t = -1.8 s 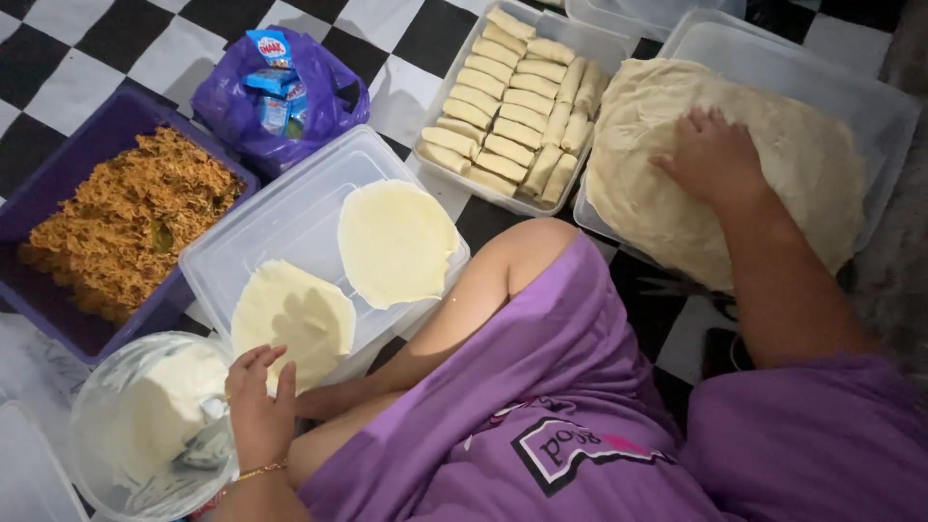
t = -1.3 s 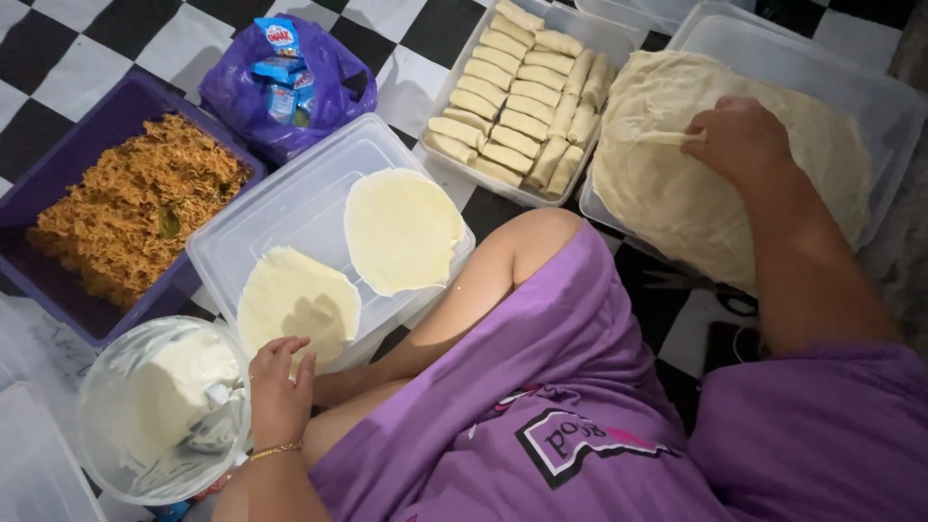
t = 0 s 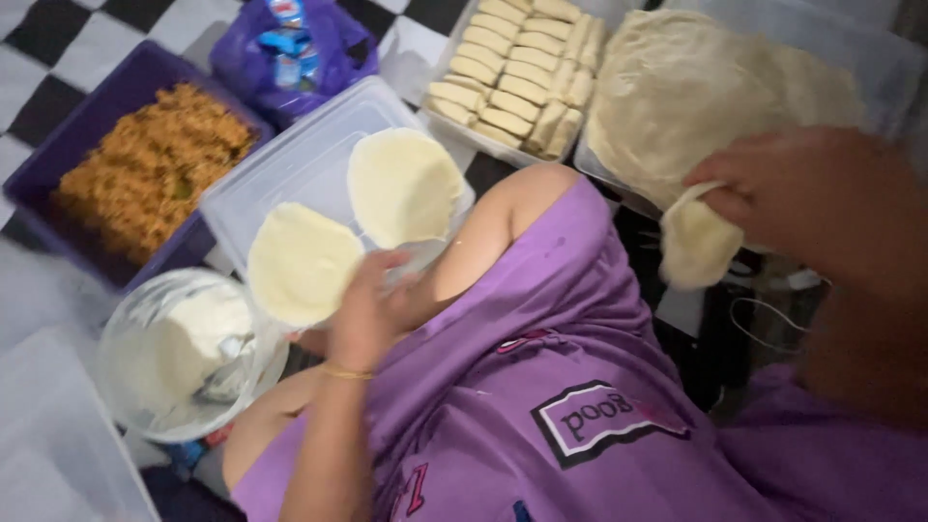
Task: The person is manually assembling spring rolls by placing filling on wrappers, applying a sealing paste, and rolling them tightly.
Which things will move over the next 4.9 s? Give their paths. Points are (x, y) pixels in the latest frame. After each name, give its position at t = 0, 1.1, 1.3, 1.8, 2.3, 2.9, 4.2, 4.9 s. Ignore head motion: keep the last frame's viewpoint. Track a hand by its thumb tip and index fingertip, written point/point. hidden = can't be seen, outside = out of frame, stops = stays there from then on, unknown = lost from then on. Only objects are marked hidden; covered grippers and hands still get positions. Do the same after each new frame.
thin round spring roll wrapper: (696, 239) (341, 111) (361, 145) stops
thin round spring roll wrapper: hidden hidden hidden hidden hidden (638, 101) (438, 257) (253, 206)
left hand: (404, 289)/(401, 261) (294, 140)/(295, 134) (329, 186)/(332, 180) (334, 262)/(321, 230) (266, 293)/(260, 281) (281, 295)/(278, 286) (368, 290)/(372, 285) (204, 264)/(209, 261)
right hand: (723, 193)/(707, 173) (375, 113)/(367, 99) (399, 158)/(388, 147) (494, 144)/(496, 136) (596, 118)/(645, 65) (615, 111)/(627, 93) (459, 240)/(449, 243) (277, 225)/(272, 221)

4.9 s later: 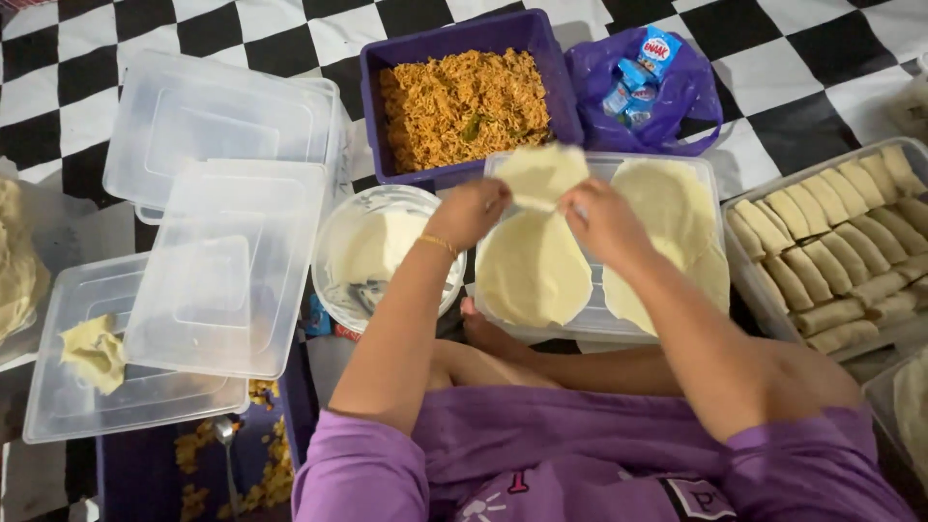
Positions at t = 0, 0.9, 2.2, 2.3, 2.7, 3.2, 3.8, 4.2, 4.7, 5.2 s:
thin round spring roll wrapper: hidden hidden outside outside outside (830, 412) (630, 269) (597, 262) stops
left hand: (501, 203)/(502, 202) (484, 254)/(489, 241) (492, 262)/(492, 255) (494, 262)/(495, 255) (497, 264)/(496, 258) (650, 367)/(654, 298) (602, 263)/(600, 259) (592, 317)/(586, 311) (572, 310)/(582, 288) (572, 309)/(577, 294)
right hand: (568, 214)/(566, 208) outside outside outside outside (898, 399)/(860, 383) (675, 254)/(681, 255) (645, 306)/(651, 307) (888, 293)/(920, 279) outside

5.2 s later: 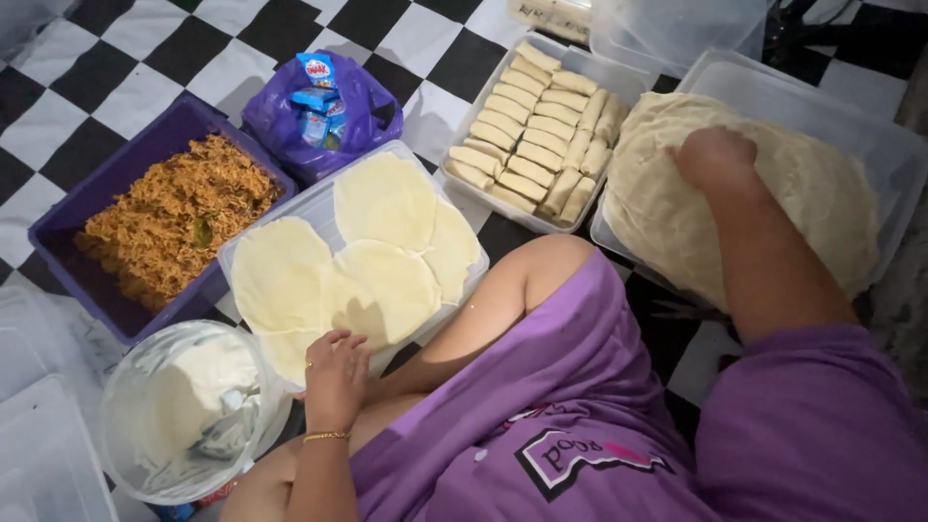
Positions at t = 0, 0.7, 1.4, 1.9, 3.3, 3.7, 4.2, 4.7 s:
thin round spring roll wrapper: (684, 160) (672, 158) (535, 327) (401, 353) (247, 258) stops
clump of orange shredded filling: hidden hidden hidden hidden hidden hidden (106, 289) (144, 250)
left hand: (367, 355)/(363, 340) (373, 356)/(371, 343) (485, 376)/(463, 304) (344, 376)/(340, 368) (151, 341)/(126, 327) (65, 366)/(44, 360) (93, 358)/(76, 354) (124, 353)/(118, 350)
right hand: (671, 150)/(704, 147) (673, 149)/(683, 145) (537, 302)/(522, 300) (414, 310)/(416, 316) (166, 262)/(164, 253) (152, 314)/(138, 306) (108, 301)/(90, 286) (150, 262)/(130, 245)

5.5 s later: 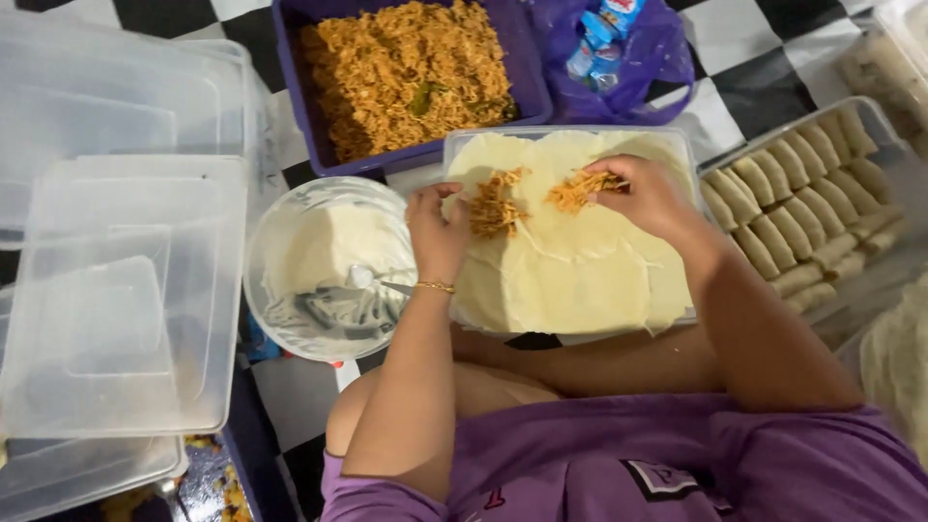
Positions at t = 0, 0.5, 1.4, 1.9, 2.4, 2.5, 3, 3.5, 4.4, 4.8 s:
clump of orange shredded filling: hidden hidden hidden hidden hidden hidden (407, 88) (593, 243) (601, 286) (605, 287)
left hand: (463, 199)/(460, 192) (463, 201)/(460, 197) (492, 227)/(477, 210) (472, 220)/(452, 198) (492, 228)/(462, 229) (487, 239)/(456, 233) (488, 232)/(453, 228) (498, 228)/(470, 224) (564, 268)/(558, 254) (568, 282)/(562, 272)
right hand: (590, 202)/(589, 171) (687, 195)/(684, 180) (519, 223)/(505, 201) (505, 301)/(491, 273) (399, 117)/(398, 103) (393, 130)/(369, 91) (411, 102)/(406, 92) (602, 255)/(590, 241) (608, 275)/(606, 257) (630, 279)/(625, 262)

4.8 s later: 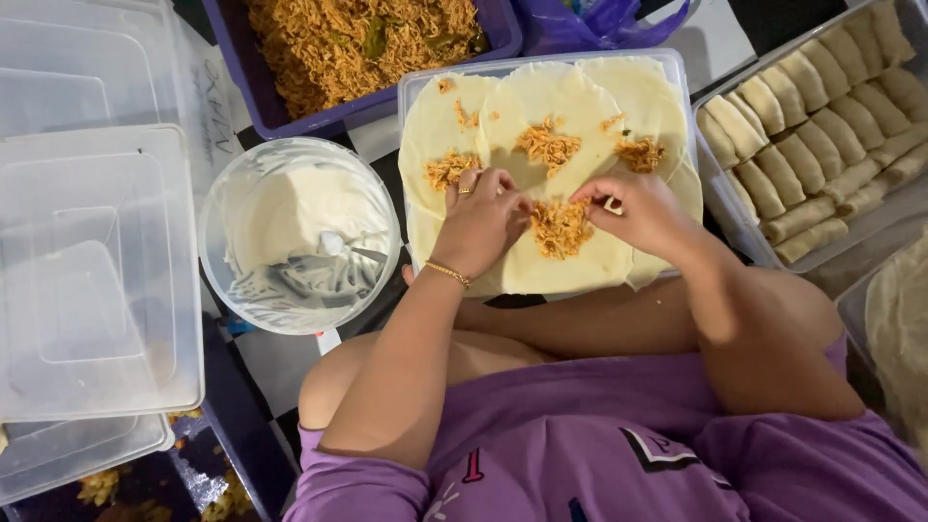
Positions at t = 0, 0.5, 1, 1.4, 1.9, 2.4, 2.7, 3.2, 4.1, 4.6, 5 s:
clump of orange shredded filling: (560, 228) (557, 229) (562, 221) (564, 219) (567, 221) (541, 232) stops
left hand: (526, 224)/(521, 214) (522, 217)/(520, 199) (496, 194)/(494, 186) (496, 193)/(495, 187) (529, 218)/(531, 214) (503, 196)/(507, 192) (495, 191)/(502, 185) (497, 193)/(500, 187) (460, 195)/(436, 153) (455, 185)/(446, 164) (455, 196)/(440, 154)
right hand: (588, 217)/(584, 199) (577, 234)/(572, 214) (614, 188)/(607, 188) (631, 183)/(626, 171) (609, 197)/(597, 194) (625, 235)/(619, 219) (687, 202)/(670, 181) (656, 225)/(635, 207) (546, 176)/(526, 117) (474, 174)/(473, 158) (462, 129)/(456, 105)

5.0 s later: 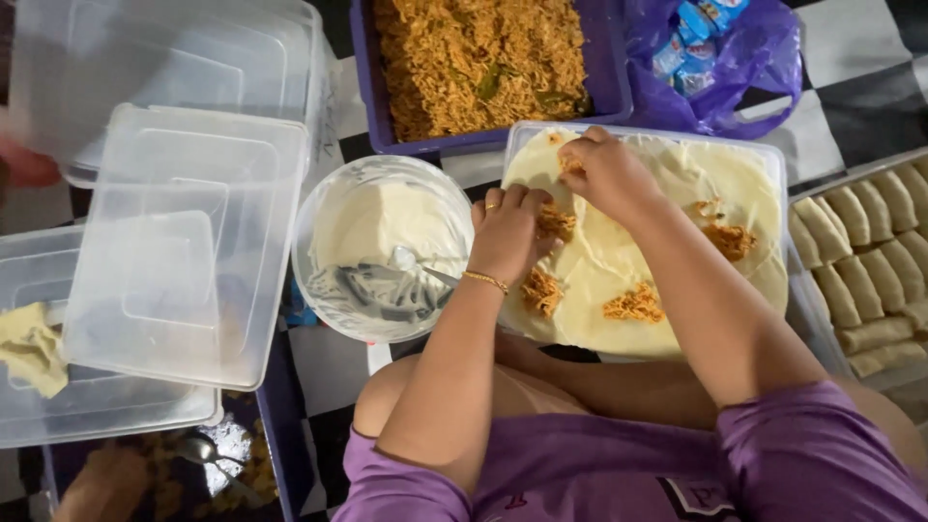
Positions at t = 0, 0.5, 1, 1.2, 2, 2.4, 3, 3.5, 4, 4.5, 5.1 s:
clump of orange shredded filling: (638, 208) (638, 208) (638, 208) (638, 208) (638, 208) (638, 208) (638, 208) (638, 208) (638, 208) (646, 220) (668, 217)
left hand: (551, 246)/(547, 204) (553, 240)/(540, 200) (532, 219)/(516, 190) (528, 236)/(528, 199) (517, 246)/(509, 233) (514, 269)/(510, 263) (530, 216)/(523, 203) (539, 216)/(528, 205) (608, 290)/(598, 286) (620, 239)/(628, 221) (619, 236)/(622, 217)
right hand: (568, 182)/(567, 159) (564, 163)/(563, 154) (553, 74)/(551, 69) (557, 231)/(556, 196) (575, 250)/(571, 231) (539, 293)/(538, 268) (547, 245)/(556, 243) (578, 259)/(579, 255) (660, 295)/(635, 280) (662, 231)/(648, 208) (782, 239)/(768, 206)

